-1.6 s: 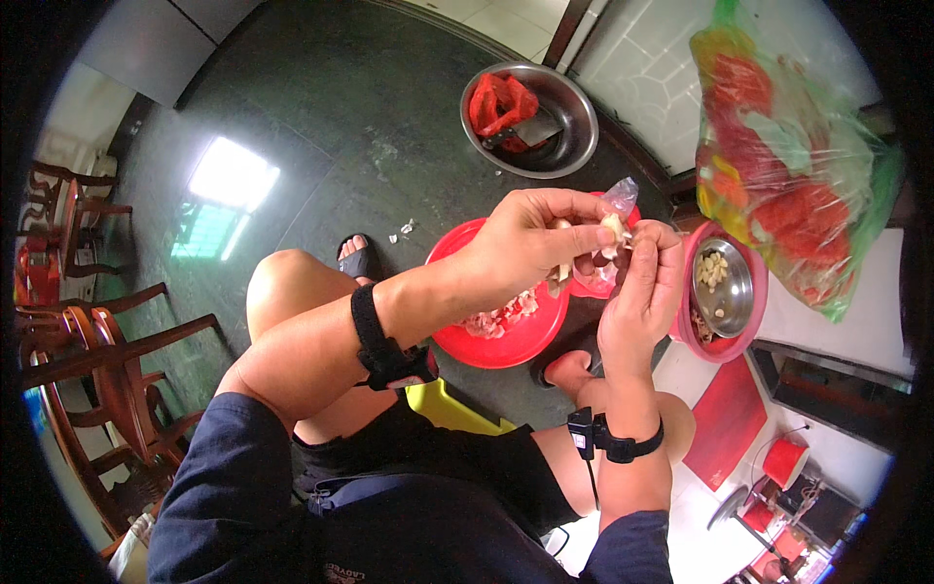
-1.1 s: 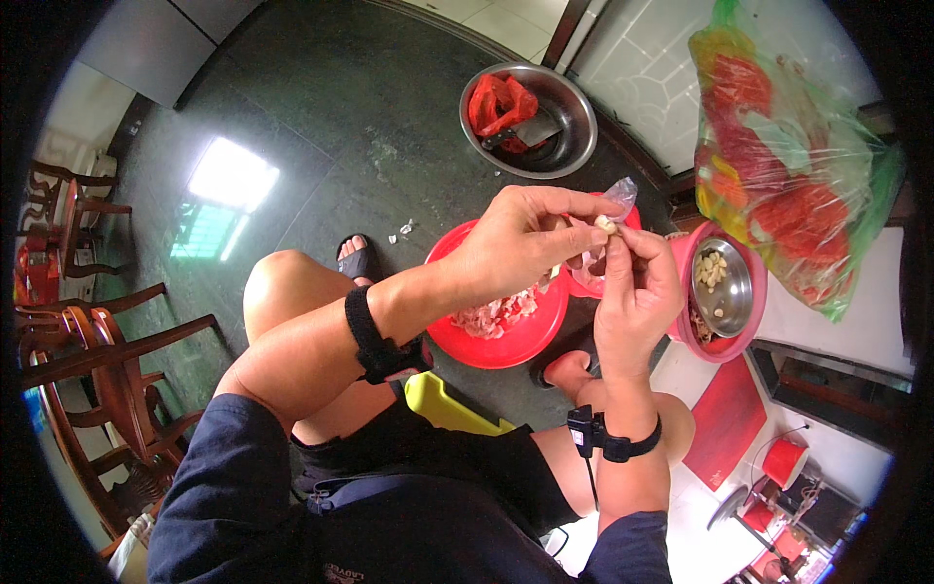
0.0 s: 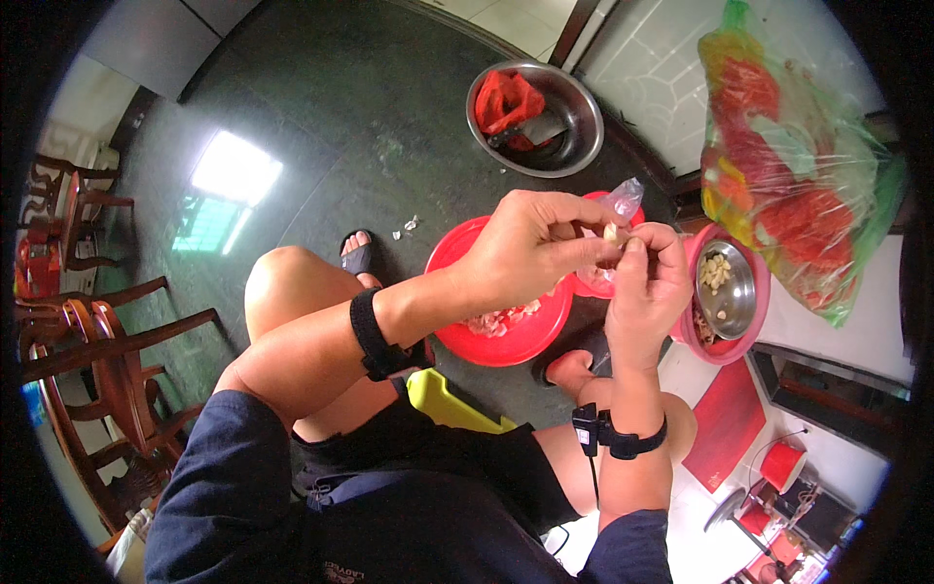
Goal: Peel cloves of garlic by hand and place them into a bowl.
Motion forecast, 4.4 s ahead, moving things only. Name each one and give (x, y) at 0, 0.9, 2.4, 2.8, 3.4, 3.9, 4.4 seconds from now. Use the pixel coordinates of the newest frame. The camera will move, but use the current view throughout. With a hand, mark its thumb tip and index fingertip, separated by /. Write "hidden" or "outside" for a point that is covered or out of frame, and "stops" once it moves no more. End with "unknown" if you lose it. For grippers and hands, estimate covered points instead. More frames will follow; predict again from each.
pale garlic clove: (611, 234) (604, 234) (622, 259) (593, 213) (596, 224) stops
partial garlic bulb: hidden hidden (568, 244) (546, 244) (550, 227) (553, 231) (557, 234)
left hand: (605, 247)/(615, 230) (587, 237)/(611, 214) (608, 268)/(639, 211) (602, 220)/(607, 211) (597, 231)/(596, 219) (591, 230)/(590, 221) (605, 246)/(609, 232)
right hand: (626, 242)/(627, 240) (614, 244)/(618, 240) (634, 231)/(626, 232) (616, 245)/(626, 234) (607, 242)/(612, 236) (610, 245)/(612, 244) (601, 262)/(608, 253)

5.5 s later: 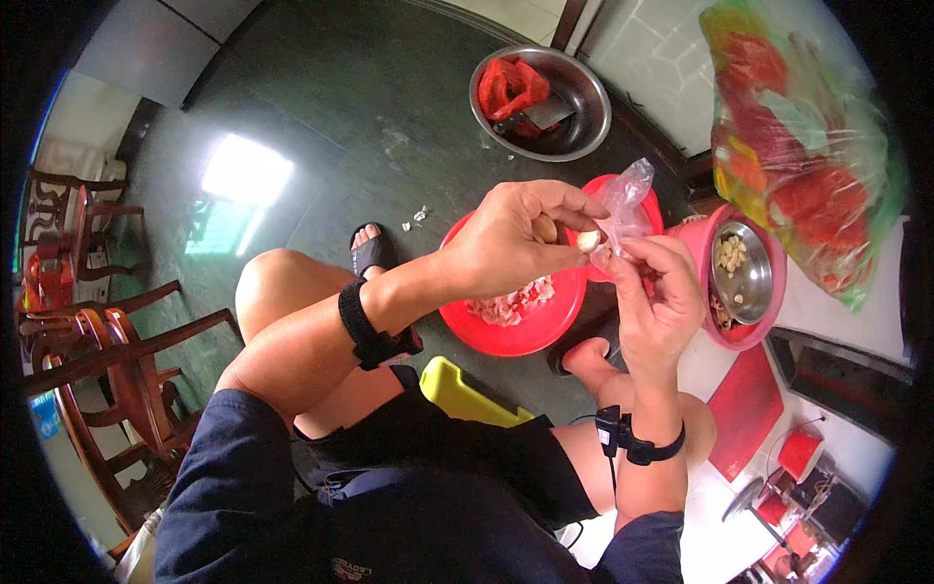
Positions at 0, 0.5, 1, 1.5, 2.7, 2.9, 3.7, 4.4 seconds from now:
pale garlic clove: (588, 239) (591, 240) (589, 246) (609, 247) (587, 218) (597, 222) (607, 241) (615, 237)
partial garlic bulb: (544, 229) (551, 231) (558, 233) (565, 234) (540, 243) (539, 239) (551, 232) (561, 226)
left hand: (581, 257)/(597, 221) (580, 249)/(607, 208) (576, 258)/(599, 232) (606, 266)/(613, 232) (577, 207)/(591, 206) (593, 218)/(599, 209) (590, 248)/(607, 227) (611, 244)/(619, 217)
right hand: (615, 258)/(627, 242) (610, 253)/(616, 244) (609, 251)/(614, 239) (631, 253)/(639, 246) (606, 249)/(615, 233) (604, 247)/(620, 233) (609, 244)/(608, 235) (636, 242)/(625, 238)

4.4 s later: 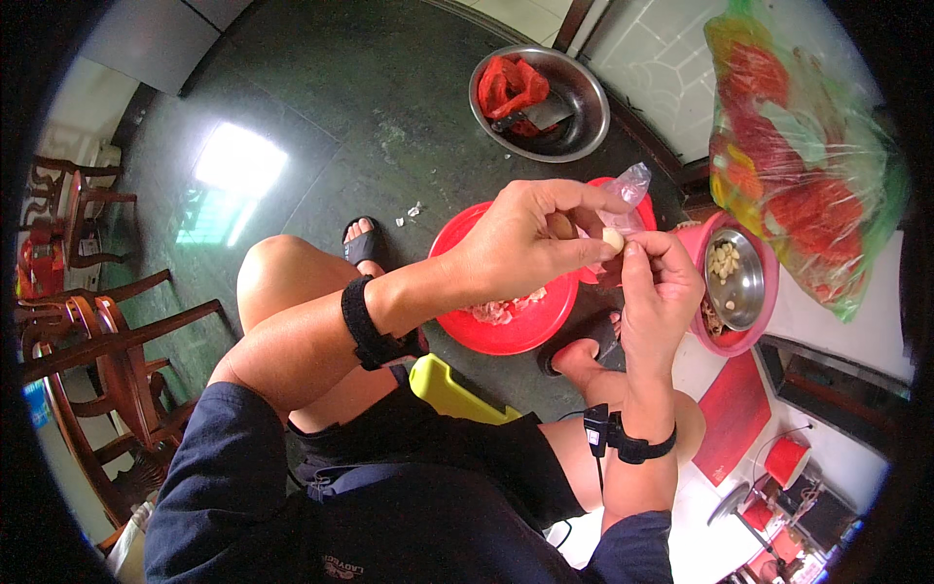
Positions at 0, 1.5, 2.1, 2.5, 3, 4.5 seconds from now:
partial garlic bulb: (560, 226) (554, 264) (585, 249) (604, 245) (610, 255) (627, 239)
left hand: (610, 246)/(619, 220) (565, 252)/(584, 237) (593, 276)/(611, 192) (599, 279)/(618, 199) (607, 293)/(631, 229) (629, 207)/(628, 246)
right hand: (634, 245)/(623, 241) (727, 271)/(727, 265) (592, 270)/(604, 238) (608, 248)/(602, 235) (643, 237)/(606, 227) (613, 235)/(604, 203)

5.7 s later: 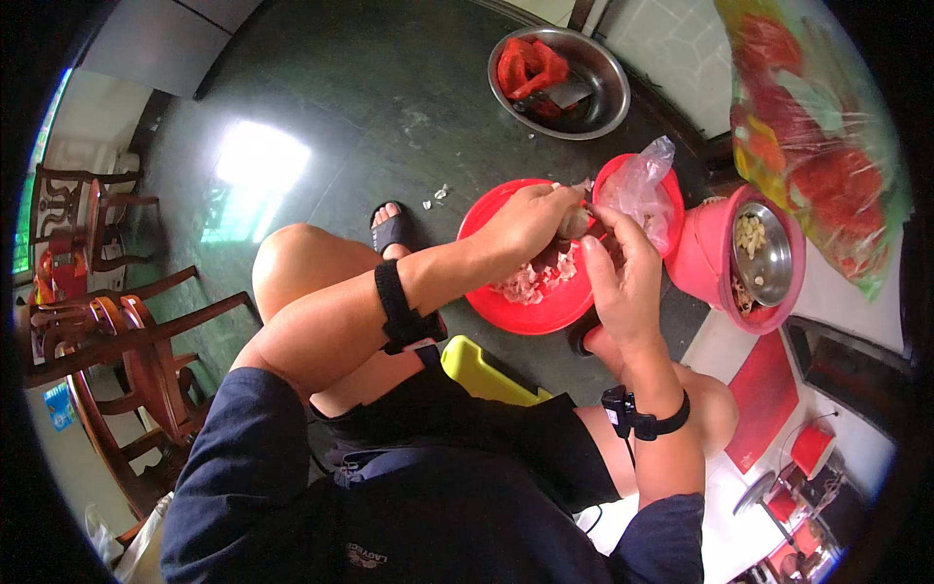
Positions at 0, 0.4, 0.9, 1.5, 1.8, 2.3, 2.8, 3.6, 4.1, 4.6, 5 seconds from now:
partial garlic bulb: (575, 222) (604, 225) (616, 241) (589, 227) (595, 208) (586, 198) (579, 192) (582, 212) (585, 211) stops
pale garlic clove: hidden hidden hidden (644, 224) (637, 230) (641, 222) (650, 223) (633, 207) stops
left hand: (579, 193)/(583, 214) (601, 194)/(605, 223) (618, 197)/(621, 237) (612, 188)/(622, 204) (623, 226)/(639, 199) (639, 229)/(640, 212) (630, 228)/(626, 212) (615, 219)/(637, 181) (609, 205)/(631, 183) (601, 202)/(633, 192) (617, 211)/(644, 191)
right hand: (593, 232)/(593, 214) (595, 227)/(599, 222) (629, 233)/(627, 215) (648, 229)/(649, 211) (638, 235)/(651, 217) (664, 227)/(655, 213) (670, 217)/(648, 206) (642, 222)/(649, 203) (640, 222)/(640, 203) (640, 217)/(641, 202) (646, 215)/(650, 209)

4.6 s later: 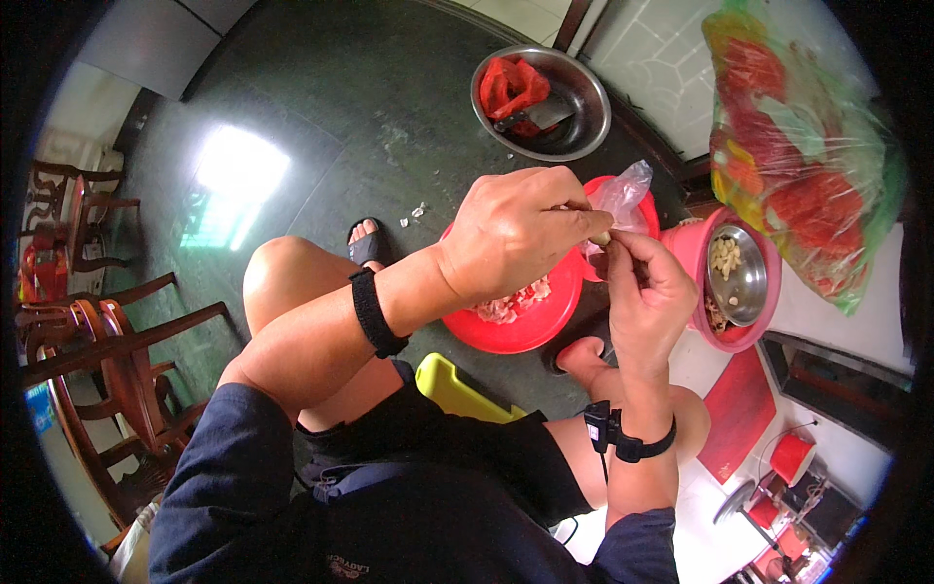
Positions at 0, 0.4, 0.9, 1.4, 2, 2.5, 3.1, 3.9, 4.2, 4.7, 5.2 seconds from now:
partial garlic bulb: (559, 240) (561, 239) (572, 221) (567, 222) (562, 226) (567, 245) (564, 255) (557, 255) (557, 265) (560, 261) (554, 267)
pale garlic clove: (600, 238) (605, 237) (618, 233) (618, 243) (612, 236) (616, 226) (596, 236) (592, 225) (598, 236) (604, 233) (608, 233)
left hand: (573, 231)/(605, 223) (589, 241)/(616, 222) (618, 246)/(627, 223) (614, 249)/(627, 210) (605, 250)/(612, 213) (608, 237)/(619, 217) (603, 210)/(609, 228) (585, 202)/(594, 210) (594, 219)/(602, 229) (600, 224)/(618, 234) (602, 232)/(606, 243)
right hand: (611, 245)/(613, 230) (618, 243)/(622, 238) (639, 245)/(642, 243) (667, 248)/(654, 233) (634, 237)/(630, 232) (638, 236)/(635, 233) (640, 235)/(630, 236) (605, 244)/(613, 232) (602, 243)/(615, 237) (629, 234)/(627, 238) (615, 249)/(624, 233)

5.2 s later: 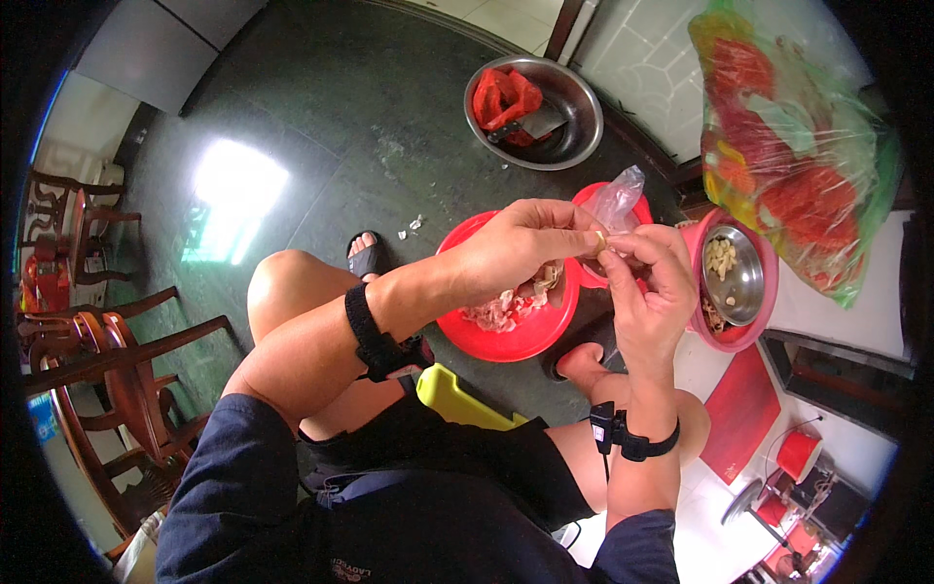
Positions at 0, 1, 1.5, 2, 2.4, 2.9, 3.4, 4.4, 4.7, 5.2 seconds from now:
partial garlic bulb: (547, 274) (537, 271) (567, 261) (591, 244) (601, 236) (597, 231) (579, 245) (593, 232) (601, 228) (604, 242)
pale garlic clove: (598, 239) (582, 254) hidden hidden hidden hidden hidden hidden hidden hidden
left hand: (592, 239)/(597, 249) (577, 239)/(580, 251) (574, 230)/(601, 251) (594, 255)/(605, 210) (602, 264)/(616, 215) (600, 229)/(610, 221) (579, 221)/(583, 253) (588, 255)/(586, 243) (580, 240)/(582, 231) (591, 228)/(592, 231)
right hand: (606, 255)/(614, 239) (582, 261)/(593, 234) (733, 278)/(726, 273) (611, 261)/(609, 243) (628, 246)/(631, 237) (626, 249)/(624, 228) (582, 255)/(592, 232) (592, 241)/(586, 232) (596, 234)/(588, 244) (592, 235)/(576, 233)

